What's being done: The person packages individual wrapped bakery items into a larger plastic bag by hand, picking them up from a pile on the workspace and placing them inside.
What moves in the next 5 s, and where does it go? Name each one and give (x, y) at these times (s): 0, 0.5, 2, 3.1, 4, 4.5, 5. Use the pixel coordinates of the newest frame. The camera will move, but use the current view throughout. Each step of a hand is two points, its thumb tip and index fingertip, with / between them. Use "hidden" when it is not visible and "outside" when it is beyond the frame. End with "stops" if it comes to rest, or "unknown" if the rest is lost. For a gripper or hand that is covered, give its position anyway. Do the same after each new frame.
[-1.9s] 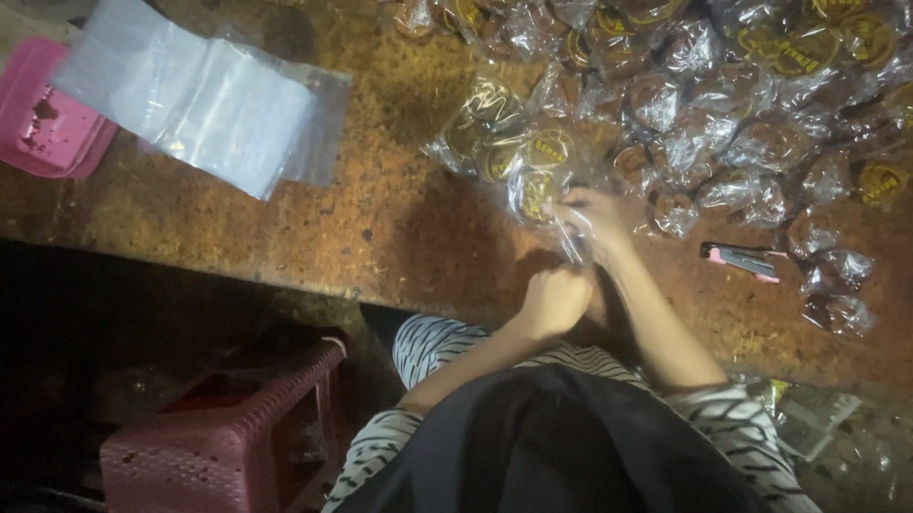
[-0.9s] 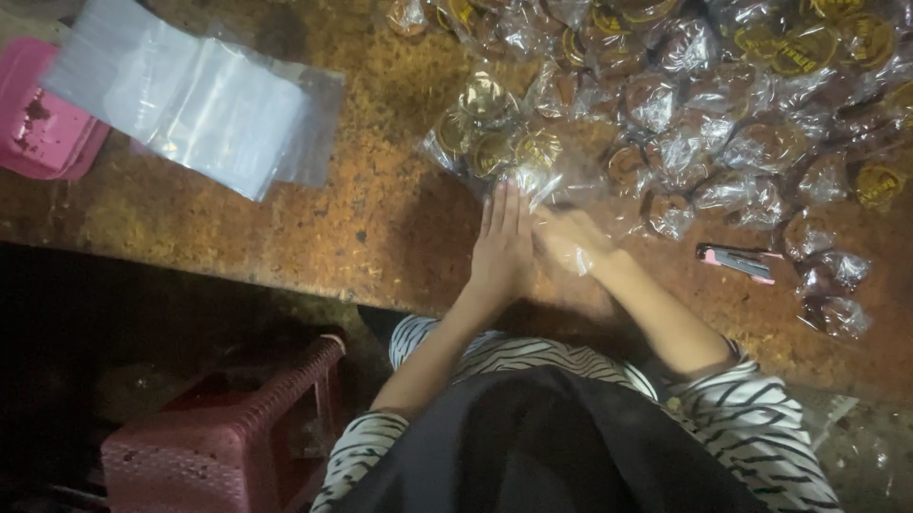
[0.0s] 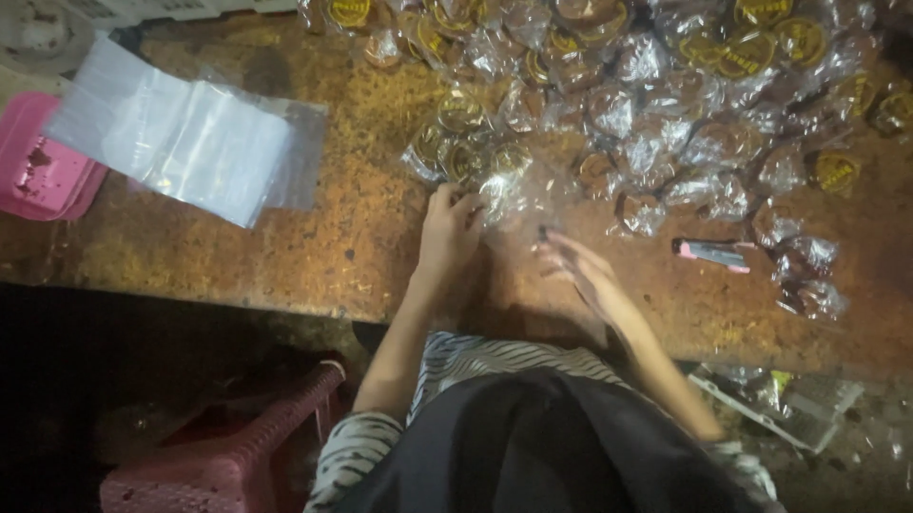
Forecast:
clear plastic bag filled with cakes: (478, 160) (499, 151) (535, 226) (533, 212) (516, 209) (520, 220) (535, 222)
left hand: (482, 211)/(480, 200) (490, 199)/(413, 139) (522, 267)/(491, 201) (514, 244)/(502, 192) (492, 179)/(479, 168) (527, 235)/(510, 222) (529, 212)/(530, 198)
right hand: (572, 257)/(549, 237) (572, 187)/(516, 203) (590, 200)/(577, 211) (590, 187)/(589, 184) (527, 189)/(523, 181) (524, 202)/(524, 195) (544, 206)/(567, 189)

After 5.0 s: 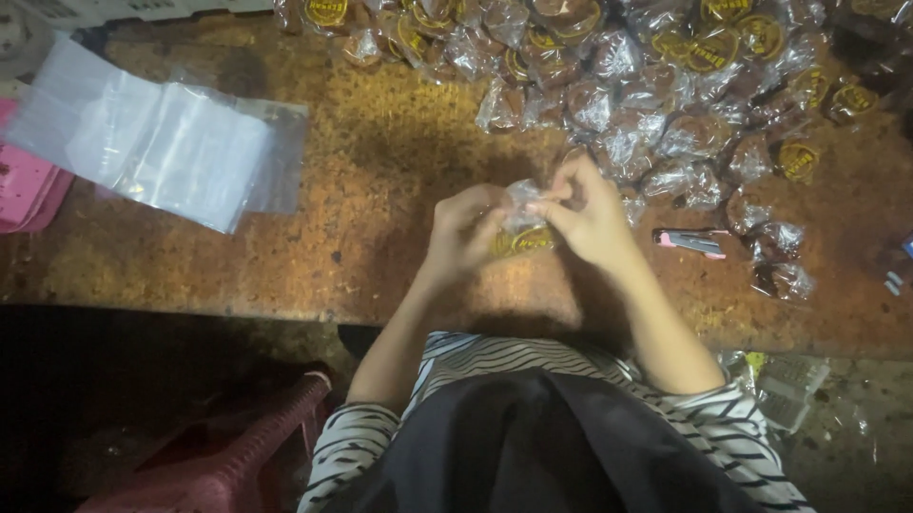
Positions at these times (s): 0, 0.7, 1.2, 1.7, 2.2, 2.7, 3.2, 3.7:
clear plastic bag filled with cakes: (522, 219) (521, 239) (526, 244) (524, 244) (541, 245) (541, 239) (507, 245) (515, 242)
pink and black stapler: (690, 241) (690, 241) (690, 241) (690, 241) (692, 240) (589, 267) (645, 236) (657, 243)
left hand: (516, 209)/(517, 196) (515, 242)/(514, 231) (508, 263)/(518, 237) (510, 262)/(510, 259) (512, 271)/(509, 279) (534, 279)/(526, 278) (522, 289)/(458, 239) (521, 258)/(467, 192)
right hand: (530, 204)/(551, 187) (535, 246)/(533, 242) (556, 241)/(543, 237) (551, 252)/(550, 239) (687, 237)/(682, 215) (546, 241)/(562, 260) (662, 239)/(623, 203) (594, 238)/(592, 199)

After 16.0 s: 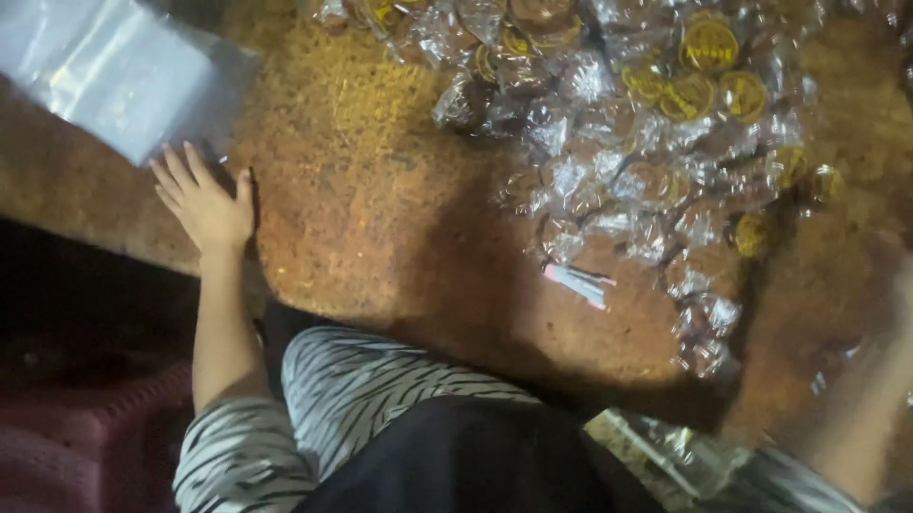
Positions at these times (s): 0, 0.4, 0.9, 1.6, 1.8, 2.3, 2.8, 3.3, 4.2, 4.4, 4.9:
clear plastic bag: (214, 107) (226, 121) (269, 173) (364, 182) (347, 182) (359, 178) (349, 169) (394, 188) (370, 182) (369, 175) (352, 187)
small bunch of empty plastic bags: (218, 93) (214, 106) (200, 135) (210, 133) stops
wrapped round cake: (465, 103) (465, 103) (465, 103) (455, 97) (452, 106) (434, 156) (488, 246) (414, 241) (372, 233) (377, 221) (302, 214)
left hand: (246, 177)/(185, 147) (235, 162)/(224, 158) (290, 207)/(285, 212) (427, 234)/(415, 238) (414, 287)/(409, 242) (420, 275)/(432, 268) (397, 253)/(397, 244) (414, 287)/(424, 240) (383, 263)/(352, 203) (393, 272)/(352, 202) (389, 273)/(333, 197)
right hand: (831, 220)/(881, 181) (632, 94)/(636, 71) (664, 19)/(740, 10) (426, 66)/(439, 104) (406, 103)/(455, 84) (412, 179)/(417, 128) (475, 272)/(474, 239) (417, 250)/(438, 230) (377, 225)/(376, 210) (379, 225)/(394, 204) (741, 210)/(757, 202)

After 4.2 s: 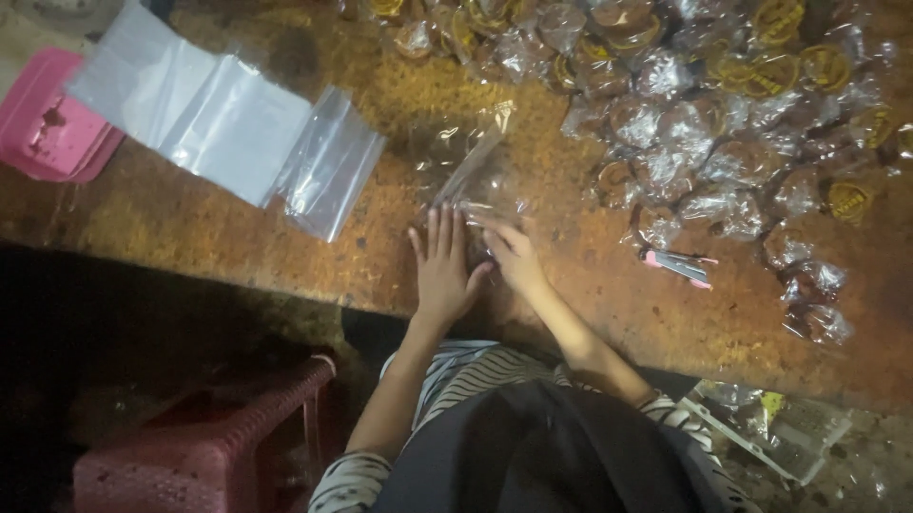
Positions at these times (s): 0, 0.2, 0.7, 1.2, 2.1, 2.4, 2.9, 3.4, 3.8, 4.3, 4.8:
clear plastic bag: (474, 192) (468, 186) (463, 198) (465, 202) (464, 193) (468, 201) (467, 200) (468, 212) (468, 218) (475, 216) (475, 212)
wrapped round cake: (479, 239) (477, 229) (447, 224) (447, 224) (447, 224) (447, 224) (447, 224) (420, 178) (413, 190) hidden hidden
wrapped round cake: hidden (901, 140) (901, 140) (839, 137) (571, 242) (522, 299) (466, 244) (448, 219) (434, 225) (460, 201) (449, 176)
left hand: (497, 266)/(461, 213) (507, 273)/(460, 213) (507, 275)/(444, 210) (486, 315)/(508, 301) (495, 268)/(488, 259) (509, 272)/(508, 254) (525, 293)/(535, 258) (447, 238)/(447, 221) (428, 187)/(421, 163) (477, 210)/(483, 178) (486, 228)/(480, 178)
right hand: (479, 232)/(475, 219) (474, 234)/(487, 212) (841, 173)/(858, 163) (832, 161)/(840, 153) (568, 258)/(573, 229) (527, 281)/(526, 264) (489, 234)/(500, 209) (467, 222)/(479, 172) (450, 225)/(457, 184) (497, 231)/(501, 221) (480, 226)/(479, 209)

